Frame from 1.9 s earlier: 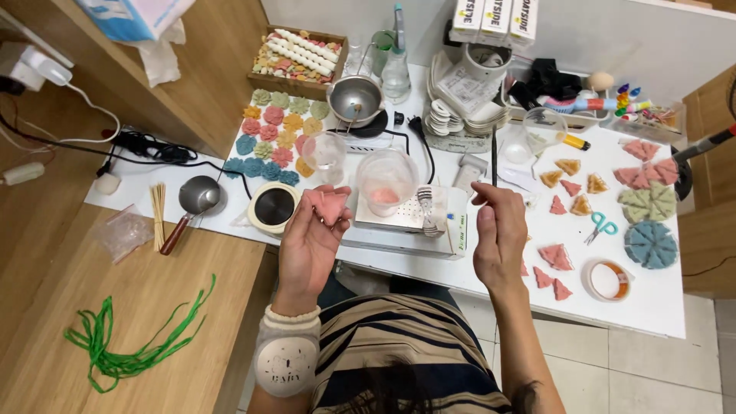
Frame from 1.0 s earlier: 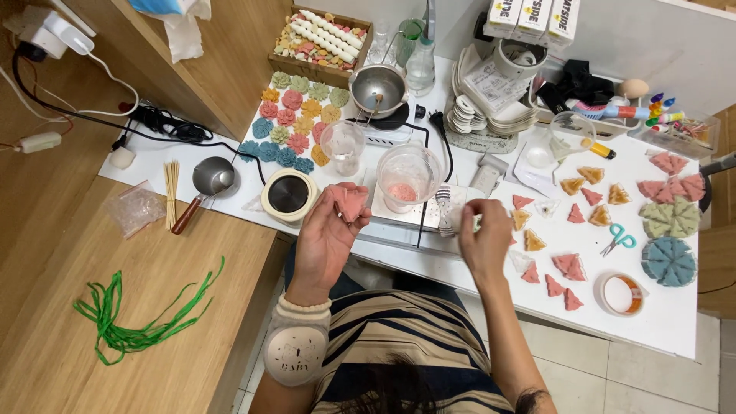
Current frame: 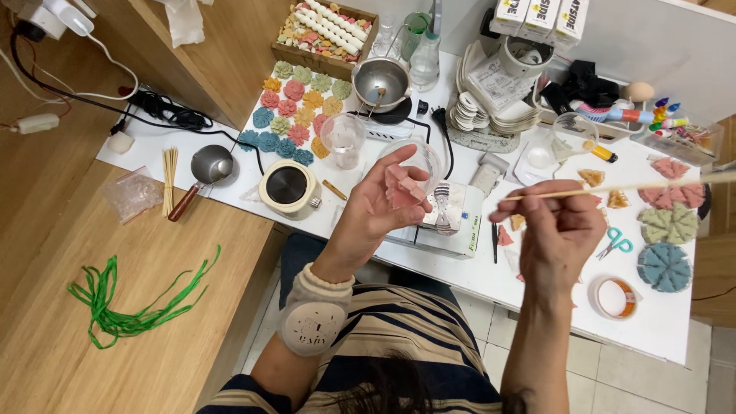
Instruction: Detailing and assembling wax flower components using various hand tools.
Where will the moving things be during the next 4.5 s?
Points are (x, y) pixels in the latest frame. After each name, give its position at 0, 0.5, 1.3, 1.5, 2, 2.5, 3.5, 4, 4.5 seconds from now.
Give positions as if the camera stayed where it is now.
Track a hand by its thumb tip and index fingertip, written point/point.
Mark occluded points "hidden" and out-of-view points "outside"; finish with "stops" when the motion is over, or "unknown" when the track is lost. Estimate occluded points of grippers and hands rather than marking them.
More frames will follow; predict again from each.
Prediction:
pink tree-shaped wax piece: (401, 187) (422, 189) (420, 190) (419, 192) (419, 196) (415, 192) (416, 188) (418, 191) (422, 193)
clear triangular mold: (403, 189) (425, 190) (423, 191) (422, 192) (422, 196) (418, 192) (418, 188) (419, 191) (423, 193)
long wooden skewer: (609, 189) (528, 218) (539, 201) (524, 198) (531, 191) (522, 194) (519, 209) (504, 209) (499, 216)
left hand: (420, 215)/(412, 149) (437, 210)/(422, 143) (434, 214)/(419, 160) (434, 217)/(426, 166) (431, 221)/(430, 168) (425, 219)/(425, 162) (422, 214)/(425, 156) (422, 217)/(420, 166) (430, 221)/(424, 167)
right hand: (528, 193)/(526, 193) (448, 190)/(449, 184) (445, 180)/(446, 173) (438, 173)/(438, 167) (440, 179)/(440, 176) (434, 174)/(435, 171) (441, 176)/(439, 164) (432, 183)/(432, 174) (434, 181)/(434, 174)

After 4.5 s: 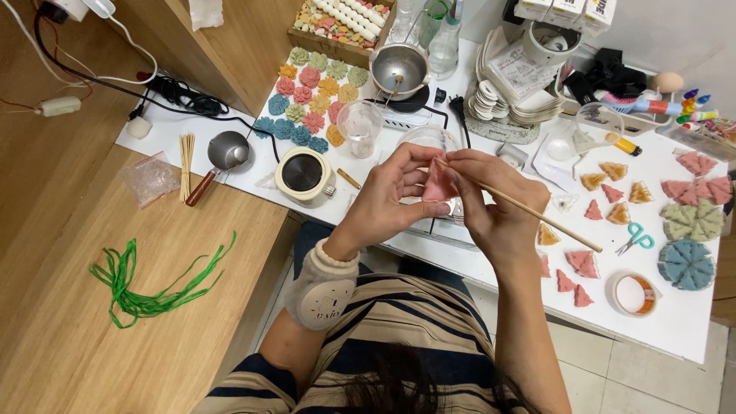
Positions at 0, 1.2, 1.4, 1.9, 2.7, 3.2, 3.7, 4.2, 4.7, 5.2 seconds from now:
pink tree-shaped wax piece: (438, 183) (434, 175) (430, 173) (425, 176) stops
clear triangular mold: (439, 183) (437, 175) (435, 173) (430, 176) stops
long wooden skewer: (520, 206) (532, 195) (553, 191) (522, 197) (524, 205) (521, 206) (518, 206) (516, 208) (522, 203) (522, 203)
left hand: (446, 212)/(441, 156) (444, 199)/(432, 147) (442, 191)/(422, 144) (444, 193)/(422, 153) (443, 193)/(420, 151) (442, 192)/(417, 150) stops
right hand: (452, 169)/(453, 163) (455, 166)/(455, 161) (467, 169)/(466, 168) (451, 170)/(450, 167) (452, 172)/(453, 170) stops

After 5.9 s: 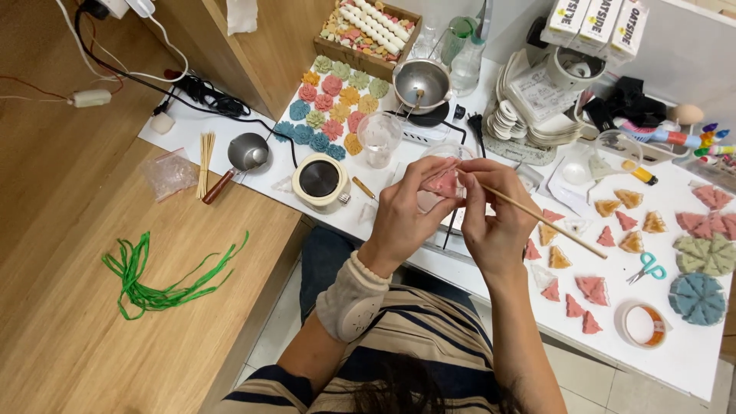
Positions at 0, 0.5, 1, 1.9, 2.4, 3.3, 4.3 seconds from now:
long wooden skewer: (531, 213) (534, 218) (540, 220) (552, 217) (548, 219) (548, 218) (552, 207)
left hand: (459, 201)/(441, 157) (464, 200)/(444, 161) (460, 197)/(441, 159) (459, 193)/(443, 171) (459, 192)/(448, 167) (457, 187)/(443, 173) (457, 178)/(444, 159)
right hand: (470, 174)/(469, 176) (471, 175)/(470, 177) (471, 178)/(472, 186) (480, 177)/(479, 181) (479, 175)/(478, 175) (480, 178)/(482, 188) (479, 170)/(479, 175)

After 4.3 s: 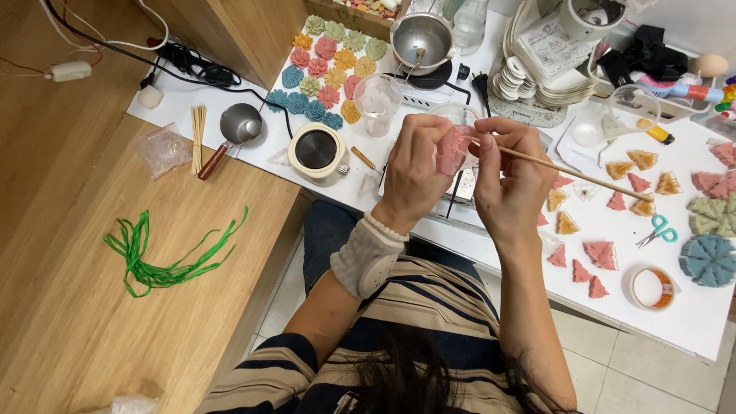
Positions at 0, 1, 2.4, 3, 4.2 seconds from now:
pink tree-shaped wax piece: (452, 151) (450, 152) (453, 155) (456, 158) (433, 135)
clear triangular mold: (453, 149) (451, 152) (454, 155) (457, 156) (433, 135)
long wooden skewer: (561, 170) (561, 170) (560, 181) (563, 180) (525, 212)
left hand: (460, 145)/(444, 124) (460, 152)/(441, 126) (467, 154)/(442, 128) (468, 153)/(448, 134) (450, 148)/(432, 110)
right hand: (482, 134)/(482, 140) (478, 142)/(480, 149) (480, 148)/(484, 159) (491, 140)/(492, 150) (524, 197)/(531, 206)

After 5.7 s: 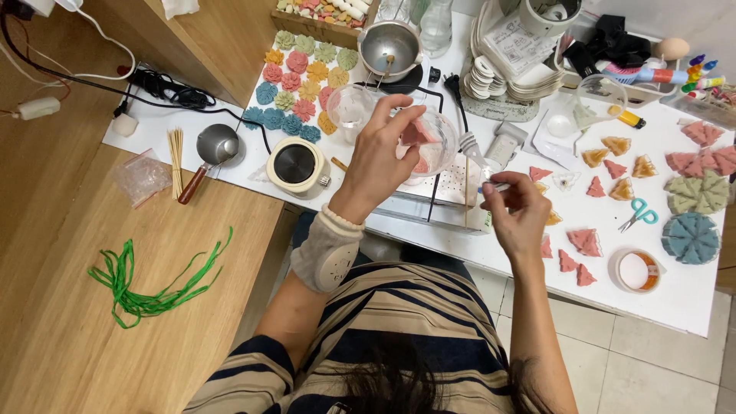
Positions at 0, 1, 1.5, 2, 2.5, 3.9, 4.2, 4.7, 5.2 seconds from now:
pink tree-shaped wax piece: (414, 135) (426, 125) (424, 126) (423, 121) (414, 103) (425, 119) (420, 118) (419, 118) (405, 120)
clear triangular mold: (414, 135) (426, 127) (424, 127) (423, 122) (413, 104) (425, 120) (420, 120) (419, 119) (405, 121)
metal fork: (481, 163) (462, 102) (455, 109) (466, 105) (512, 124) (460, 103) (465, 117) (508, 102) (463, 163)
left hand: (412, 145)/(419, 106) (424, 145)/(419, 64) (424, 140)/(404, 64) (425, 138)/(407, 66) (407, 118)/(396, 88) (426, 139)/(407, 74) (425, 137)/(403, 69) (419, 129)/(399, 74) (380, 116)/(407, 104)
right hand: (490, 184)/(493, 178) (495, 102)/(499, 67) (488, 102)/(495, 68) (504, 99)/(512, 72) (527, 134)/(525, 128) (500, 103)/(508, 67) (491, 111)/(494, 77) (513, 113)/(510, 100) (460, 175)/(472, 174)

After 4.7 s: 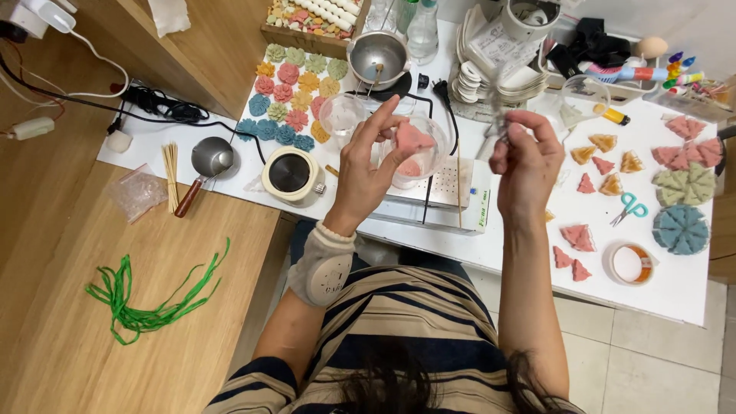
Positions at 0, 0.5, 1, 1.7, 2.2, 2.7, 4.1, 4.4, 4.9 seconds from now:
pink tree-shaped wax piece: (412, 139) (398, 141) (417, 154) (420, 172) (417, 175) (409, 165) (401, 165) (407, 156) (422, 146)
clear triangular mold: (412, 140) (398, 142) (417, 155) (421, 173) (417, 176) (409, 165) (399, 166) (398, 160) (392, 130)
metal fork: (497, 121) (456, 178) (447, 182) hidden hidden hidden hidden hidden hidden
left hand: (412, 150)/(391, 98) (375, 138)/(400, 125) (391, 147)/(412, 147) (414, 175)/(407, 140) (410, 173)/(400, 140) (399, 163)/(389, 134) (385, 152)/(402, 147) (385, 147)/(399, 139) (398, 126)/(394, 110)
right hand: (502, 132)/(499, 119) (453, 190)/(466, 189) (454, 173)/(458, 174) (435, 166)/(432, 157) (432, 163)/(437, 155) (422, 165)/(414, 164) (415, 158)/(417, 153) (420, 148)/(422, 147) (434, 140)/(438, 136)

